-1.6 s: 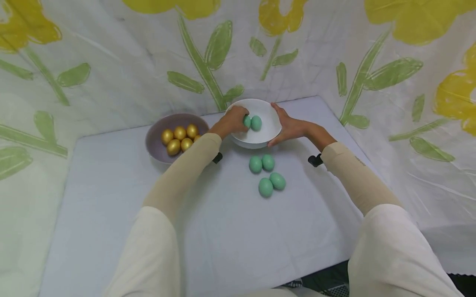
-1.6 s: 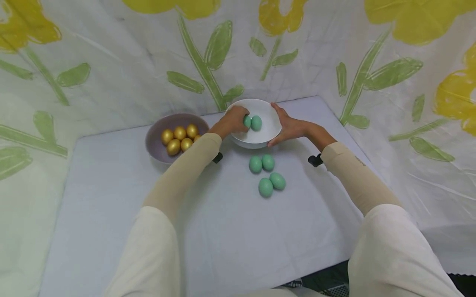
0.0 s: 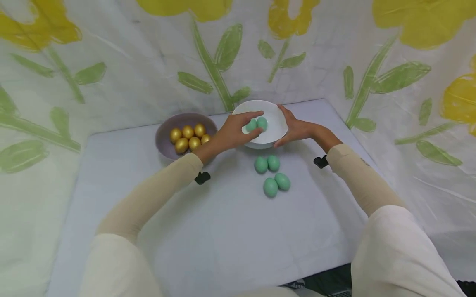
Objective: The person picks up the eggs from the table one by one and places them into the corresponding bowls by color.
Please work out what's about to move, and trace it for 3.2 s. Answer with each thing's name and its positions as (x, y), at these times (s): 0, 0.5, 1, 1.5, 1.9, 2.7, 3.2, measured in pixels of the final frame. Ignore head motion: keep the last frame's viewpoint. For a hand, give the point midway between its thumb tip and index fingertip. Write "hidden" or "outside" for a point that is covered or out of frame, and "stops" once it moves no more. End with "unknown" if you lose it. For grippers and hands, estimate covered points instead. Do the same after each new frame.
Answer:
mint green egg: (261, 164) (261, 164) (261, 164) (260, 163) (261, 165) (254, 127) (245, 117)
left hand: (260, 122) (268, 152) (261, 162) (259, 164) (261, 165) (255, 129) (245, 117)

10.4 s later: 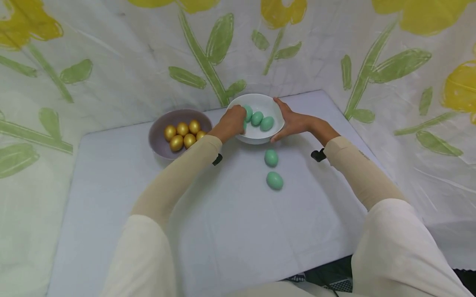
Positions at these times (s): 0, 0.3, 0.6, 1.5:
left hand: (240, 127) (241, 127) (241, 127) (264, 124)

